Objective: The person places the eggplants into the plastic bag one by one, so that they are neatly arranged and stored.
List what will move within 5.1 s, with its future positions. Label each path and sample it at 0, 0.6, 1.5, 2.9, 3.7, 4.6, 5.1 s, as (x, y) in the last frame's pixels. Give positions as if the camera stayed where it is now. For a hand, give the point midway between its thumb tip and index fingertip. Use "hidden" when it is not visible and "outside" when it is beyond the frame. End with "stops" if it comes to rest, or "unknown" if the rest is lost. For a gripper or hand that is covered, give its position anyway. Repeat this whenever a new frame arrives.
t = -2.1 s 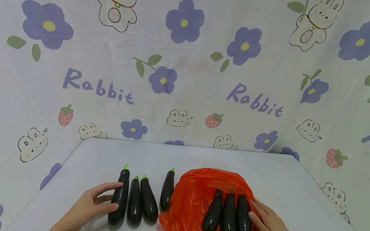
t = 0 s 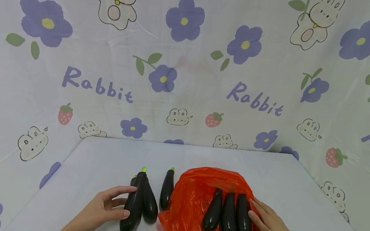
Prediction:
dark purple eggplant: (135, 201) (160, 198) (202, 203) (203, 208) (201, 208) stops
left hand: (141, 189) (164, 185) (205, 193) (208, 197) (207, 195) (206, 199) (206, 199)

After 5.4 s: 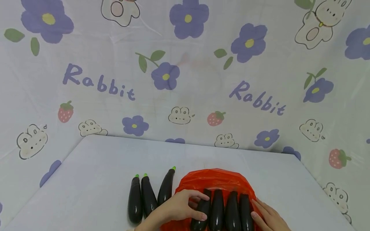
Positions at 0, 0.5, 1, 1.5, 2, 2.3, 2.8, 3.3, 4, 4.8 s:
left hand: (208, 199) (208, 199) (208, 200) (210, 198) (194, 187) (158, 178) (139, 182) (140, 182) (143, 185) (144, 187)
right hand: (246, 196) (247, 197) (247, 197) (247, 197) (250, 200) stops

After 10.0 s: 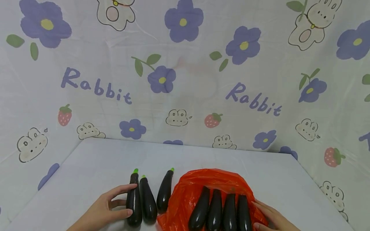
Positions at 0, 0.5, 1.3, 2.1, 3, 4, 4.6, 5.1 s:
dark purple eggplant: (134, 199) (138, 198) (171, 200) (184, 208) (184, 209) (186, 208) (188, 206) (190, 205)
left hand: (143, 189) (146, 186) (177, 188) (189, 199) (191, 197) (194, 195) (195, 192) (197, 192)

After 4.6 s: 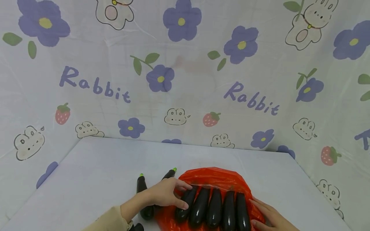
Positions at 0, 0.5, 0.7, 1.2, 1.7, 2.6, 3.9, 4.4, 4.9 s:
left hand: (193, 191) (195, 190) (194, 191) (194, 191) (194, 191) (188, 183) (149, 184) (151, 186) (151, 188)

